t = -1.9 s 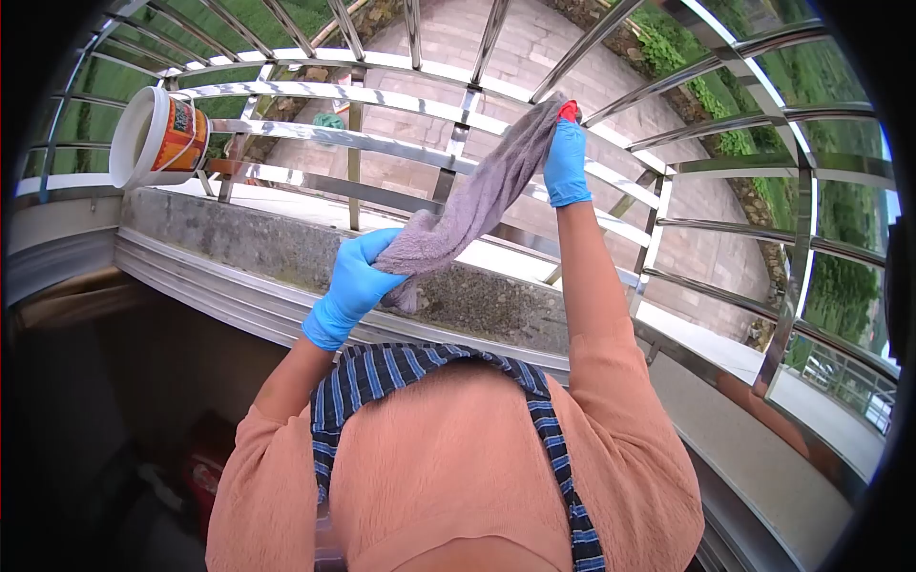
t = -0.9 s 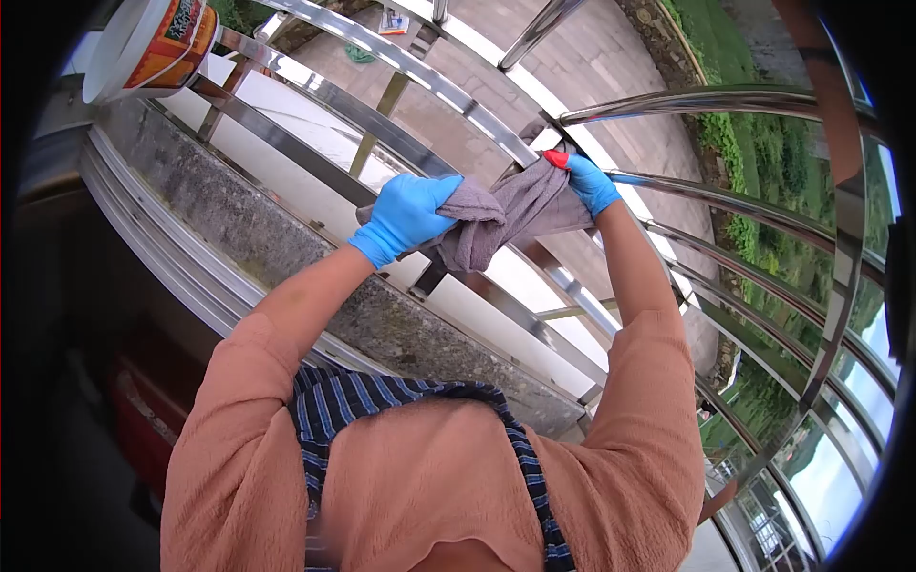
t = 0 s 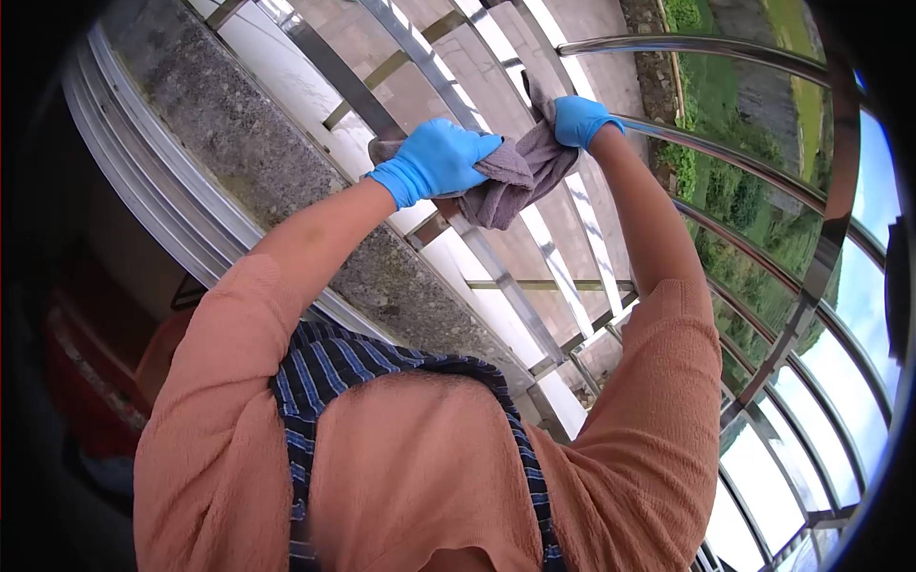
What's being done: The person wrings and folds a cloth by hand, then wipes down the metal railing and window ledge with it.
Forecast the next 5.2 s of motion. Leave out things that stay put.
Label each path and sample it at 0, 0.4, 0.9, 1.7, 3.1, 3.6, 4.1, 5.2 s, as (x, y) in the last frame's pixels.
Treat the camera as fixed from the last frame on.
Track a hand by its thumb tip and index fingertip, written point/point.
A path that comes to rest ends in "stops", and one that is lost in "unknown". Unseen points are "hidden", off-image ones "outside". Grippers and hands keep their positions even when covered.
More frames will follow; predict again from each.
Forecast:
grey-purple cloth: (515, 172) (510, 170) (541, 179) (500, 181) (513, 174) (507, 173) (513, 174) (498, 178)
left hand: (490, 164)/(498, 146) (492, 159)/(488, 150) (489, 158)/(498, 145) (491, 161)/(491, 150) (474, 170)/(484, 130) (475, 168)/(482, 128) (473, 159)/(471, 133) (476, 164)/(471, 140)
right hand: (563, 125)/(557, 123) (565, 134)/(555, 110) (613, 178)/(622, 154) (533, 166)/(538, 141) (548, 122)/(550, 117) (542, 116)/(547, 122) (566, 109)/(564, 111) (549, 139)/(547, 128)

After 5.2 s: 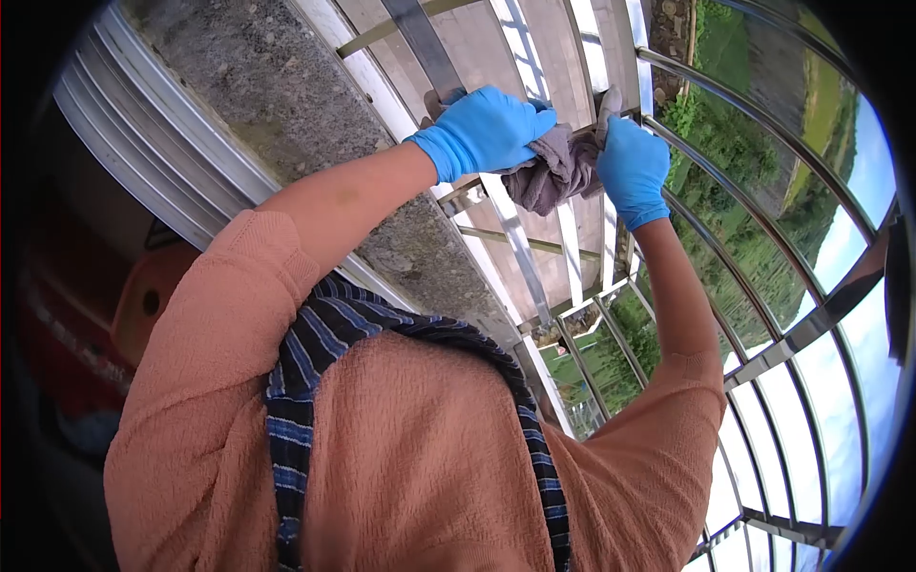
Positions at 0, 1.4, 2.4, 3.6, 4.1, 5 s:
left hand: (537, 149)/(537, 123) (537, 143)/(561, 114) (540, 144)/(561, 120) (531, 146)/(556, 117) stops
right hand: (608, 139)/(609, 127) (587, 155)/(578, 150) (574, 147)/(574, 144) (594, 175)/(589, 152) (552, 157)/(560, 138) (578, 184)/(598, 163)

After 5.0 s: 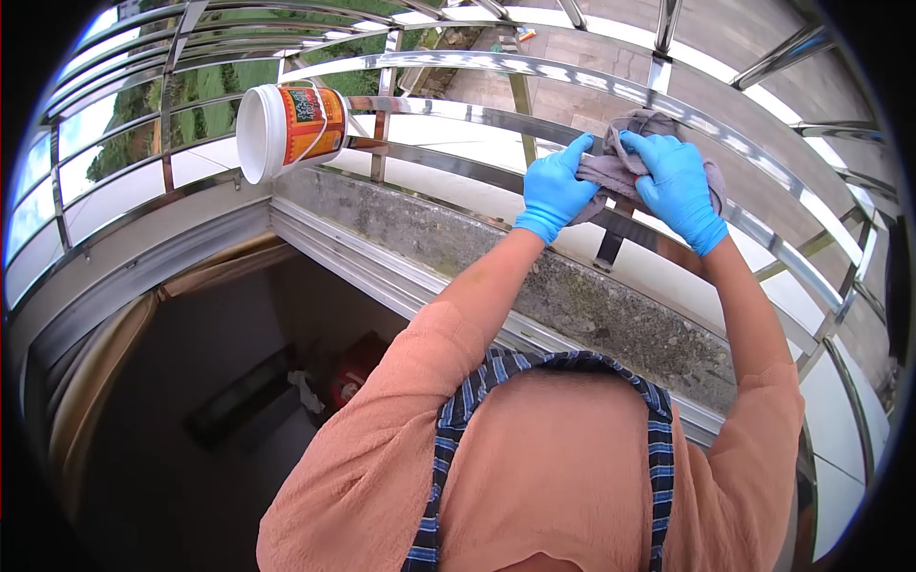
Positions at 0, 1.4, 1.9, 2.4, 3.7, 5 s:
grey-purple cloth: (615, 169) (614, 205) (614, 183) (613, 182) (597, 179) (580, 256)
left hand: (593, 177)/(587, 138) (567, 212)/(562, 195) (567, 177)/(561, 161) (569, 178)/(562, 157) (566, 178)/(562, 154) (547, 310)/(541, 309)
right hand: (643, 166)/(629, 135) (638, 160)/(657, 165) (657, 168)/(668, 165) (658, 143)/(668, 134) (620, 150)/(607, 134) (618, 221)/(612, 206)

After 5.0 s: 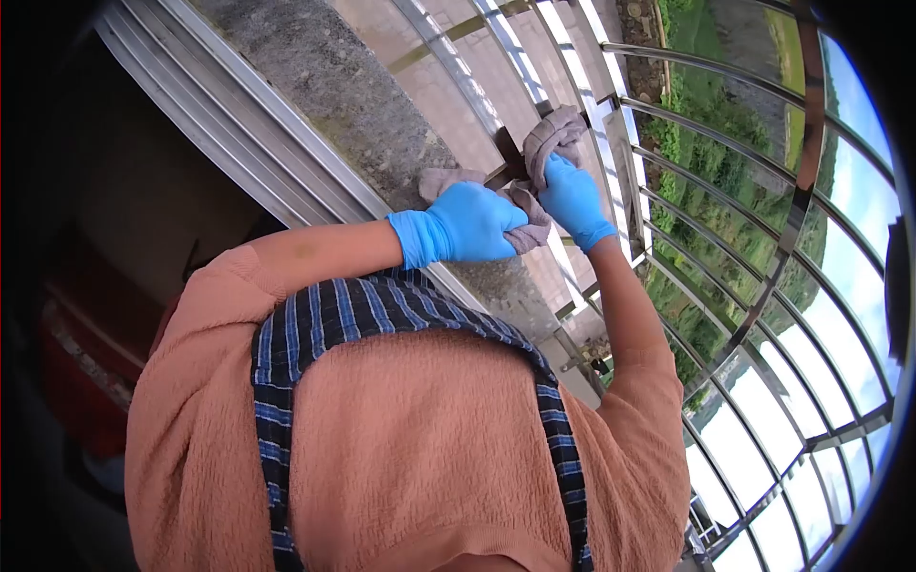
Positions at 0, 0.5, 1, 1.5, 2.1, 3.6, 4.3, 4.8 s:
grey-purple cloth: (527, 193) (510, 186) (511, 192) (580, 270) (527, 193) (482, 169) (512, 188) (497, 184)
left hand: (520, 233)/(508, 229) (479, 222)/(464, 214) (479, 251)/(469, 233) (495, 272)/(506, 251) (514, 143)/(524, 146) (526, 137)/(520, 119) (573, 131)/(571, 145) (555, 138)/(556, 139)
right hand: (543, 178)/(543, 165) (535, 157)/(541, 151) (532, 194)/(532, 185) (626, 300)/(628, 265) (624, 242)/(614, 201) (557, 194)/(551, 197) stops

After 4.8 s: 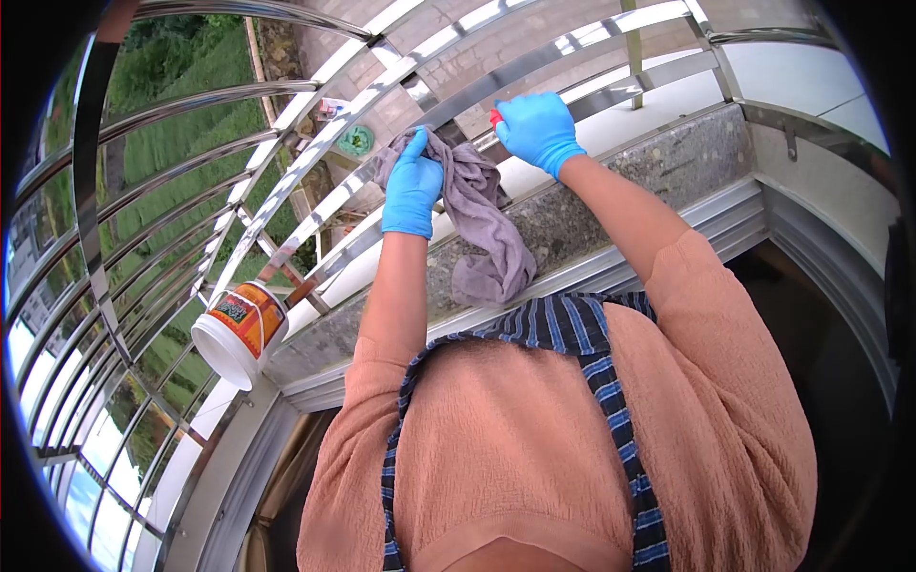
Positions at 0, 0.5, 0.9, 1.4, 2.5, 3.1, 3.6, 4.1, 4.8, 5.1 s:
grey-purple cloth: (472, 203) (477, 213) (487, 221) (488, 222) (477, 233) (426, 277) (526, 287) (518, 195) stops
left hand: (421, 132)/(423, 128) (452, 123)/(453, 132) (472, 146)/(452, 137) (516, 149)/(492, 122) (466, 176)/(465, 167) (367, 302)/(359, 244) (519, 277)/(526, 244) (534, 276)/(510, 224) stops
right hand: (500, 120)/(510, 118) (500, 120)/(511, 118) (502, 120)/(513, 119) (502, 120)/(513, 121) (501, 119)/(511, 123) (483, 155)/(466, 127) (523, 259)/(500, 232) (519, 117)/(511, 88) (467, 173)/(482, 145) (458, 163)/(481, 137)

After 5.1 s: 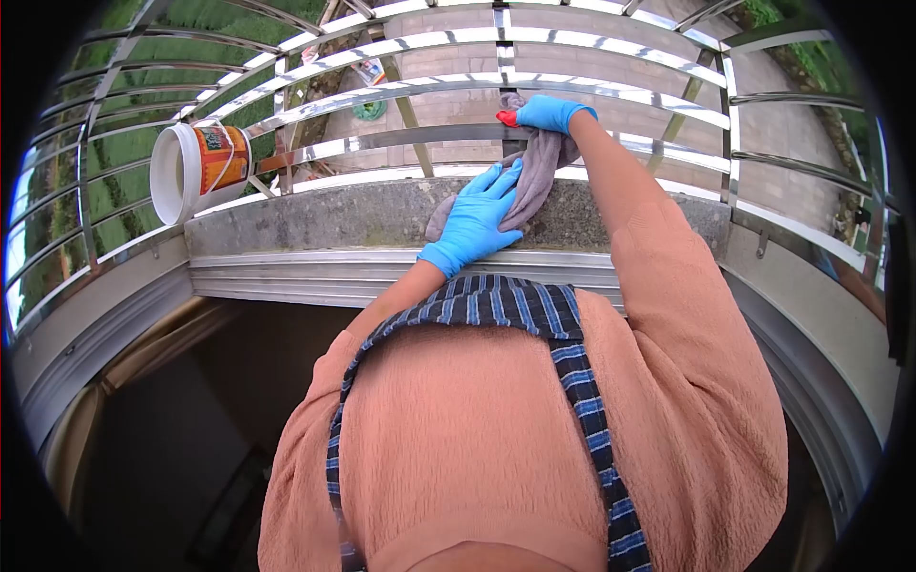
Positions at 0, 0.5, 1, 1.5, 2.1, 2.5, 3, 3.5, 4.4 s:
grey-purple cloth: (534, 169) (538, 168) (536, 167) (534, 174) (549, 181) (523, 178) (543, 193) (504, 199) (468, 190)
left hand: (520, 231)/(521, 181) (518, 232)/(523, 180) (519, 232)/(524, 180) (518, 232)/(521, 182) (504, 239)/(503, 184) (496, 239)/(497, 198) (507, 261)/(517, 212) (485, 245)/(483, 197) (439, 232)/(431, 179)
right hand: (504, 121)/(525, 119) (549, 103)/(545, 120) (498, 122)/(507, 115) (517, 120)/(540, 131) (604, 147)/(626, 131) (524, 164)/(530, 135) (558, 182)/(564, 179) (513, 159)/(513, 167) (499, 148)/(502, 151)

